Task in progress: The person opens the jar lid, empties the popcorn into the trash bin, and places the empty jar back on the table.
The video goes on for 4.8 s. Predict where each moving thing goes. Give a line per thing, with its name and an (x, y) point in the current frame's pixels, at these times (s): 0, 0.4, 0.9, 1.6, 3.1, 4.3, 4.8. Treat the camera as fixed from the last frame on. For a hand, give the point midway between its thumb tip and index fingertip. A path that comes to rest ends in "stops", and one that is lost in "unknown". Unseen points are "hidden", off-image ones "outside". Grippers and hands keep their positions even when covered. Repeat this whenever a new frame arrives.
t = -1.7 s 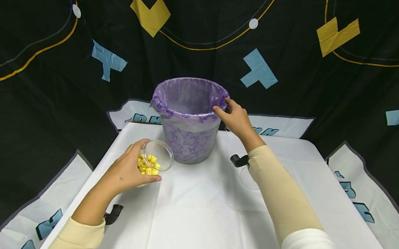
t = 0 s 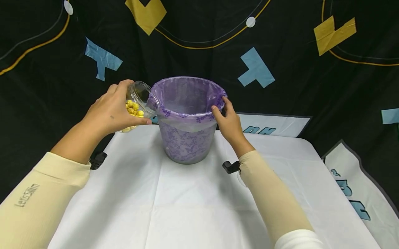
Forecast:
clear plastic jar: (138, 104) (142, 97) (146, 89) (151, 82) (161, 74) (164, 74) (166, 72)
yellow popcorn: (133, 112) (139, 104) (145, 94) hidden (164, 91) (189, 149) (189, 149)
left hand: (138, 101) (145, 94) (152, 89) (160, 86) (165, 83) stops

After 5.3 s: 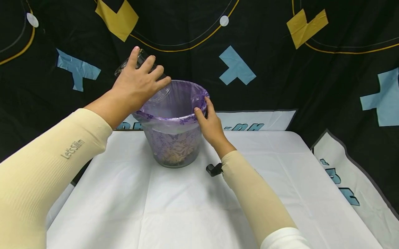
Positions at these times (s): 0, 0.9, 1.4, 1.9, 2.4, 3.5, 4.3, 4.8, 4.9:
clear plastic jar: (145, 77) (130, 74) (109, 78) (94, 88) (90, 103) (118, 154) (138, 170) (150, 180) (153, 180)
left hand: (148, 89) (133, 89) (118, 84) (105, 92) (95, 105) (114, 154) (133, 170) (144, 178) (148, 179)

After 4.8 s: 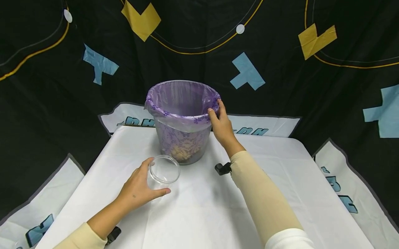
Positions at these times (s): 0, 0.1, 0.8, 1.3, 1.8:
clear plastic jar: (162, 174) (165, 174) (190, 187) (203, 196) (206, 197)
left hand: (157, 172) (160, 173) (185, 186) (198, 193) (200, 196)

